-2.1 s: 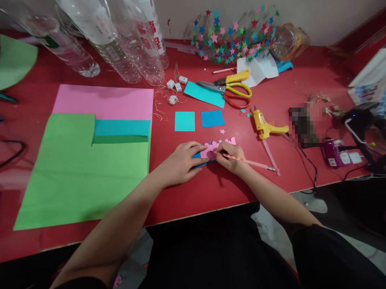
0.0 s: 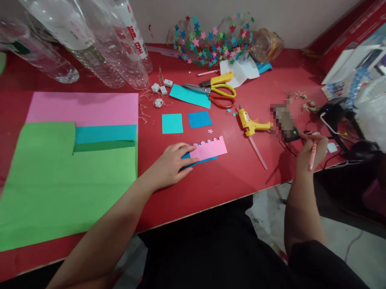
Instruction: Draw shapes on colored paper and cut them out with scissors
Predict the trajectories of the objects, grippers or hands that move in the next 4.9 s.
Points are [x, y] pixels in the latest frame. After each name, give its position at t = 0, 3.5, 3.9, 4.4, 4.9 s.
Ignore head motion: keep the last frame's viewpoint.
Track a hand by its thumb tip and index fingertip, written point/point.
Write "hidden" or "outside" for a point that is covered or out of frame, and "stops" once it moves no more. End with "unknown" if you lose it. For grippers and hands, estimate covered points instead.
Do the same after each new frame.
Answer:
pink pencil: hidden hidden [241, 140] [239, 149] [242, 151]
left hand: [192, 166]/[200, 161] [195, 169]/[202, 159] [195, 170]/[202, 159] [198, 174]/[205, 158] [198, 173]/[206, 157]

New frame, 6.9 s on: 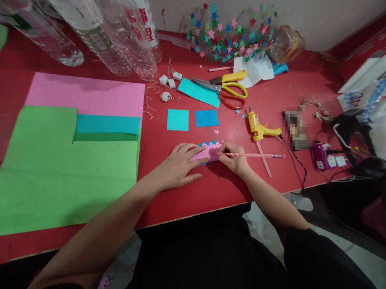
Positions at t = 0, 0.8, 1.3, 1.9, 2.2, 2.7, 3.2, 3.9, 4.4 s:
pink pencil: [251, 155] [246, 157] [244, 159] [249, 161] [247, 163] [246, 164] [249, 161] stops

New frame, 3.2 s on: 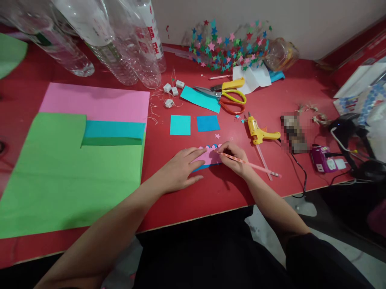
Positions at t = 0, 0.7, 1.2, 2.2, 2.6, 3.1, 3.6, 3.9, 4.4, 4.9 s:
pink paper strip with notched edge: [209, 157] [207, 151] stops
right hand: [220, 154]/[221, 154] [217, 158]/[218, 160] [216, 157]/[217, 160] [218, 156]/[218, 157] [216, 157]/[218, 160] [216, 157]/[217, 160] [215, 157]/[216, 160] [215, 155]/[217, 158] [217, 157]/[219, 160] [218, 158]/[220, 161]

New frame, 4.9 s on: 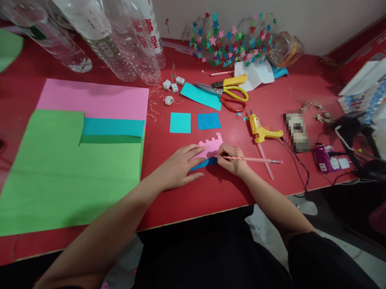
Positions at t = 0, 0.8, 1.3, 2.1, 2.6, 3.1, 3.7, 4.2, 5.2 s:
right hand: [219, 156]/[221, 159] [217, 156]/[219, 159] [214, 156]/[214, 159] [217, 155]/[220, 158] [218, 155]/[221, 158] [216, 157]/[219, 160] [216, 157]/[217, 160] [219, 151]/[219, 151] [218, 154]/[219, 156]

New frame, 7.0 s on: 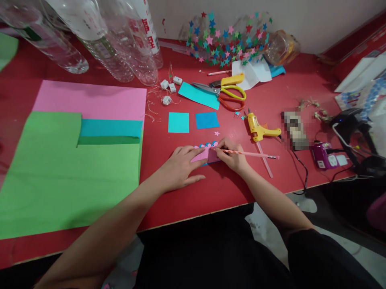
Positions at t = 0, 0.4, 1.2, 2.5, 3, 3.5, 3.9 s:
pink pencil: [246, 153] [248, 153] [249, 153] [249, 156] [249, 157] [247, 161] [254, 148]

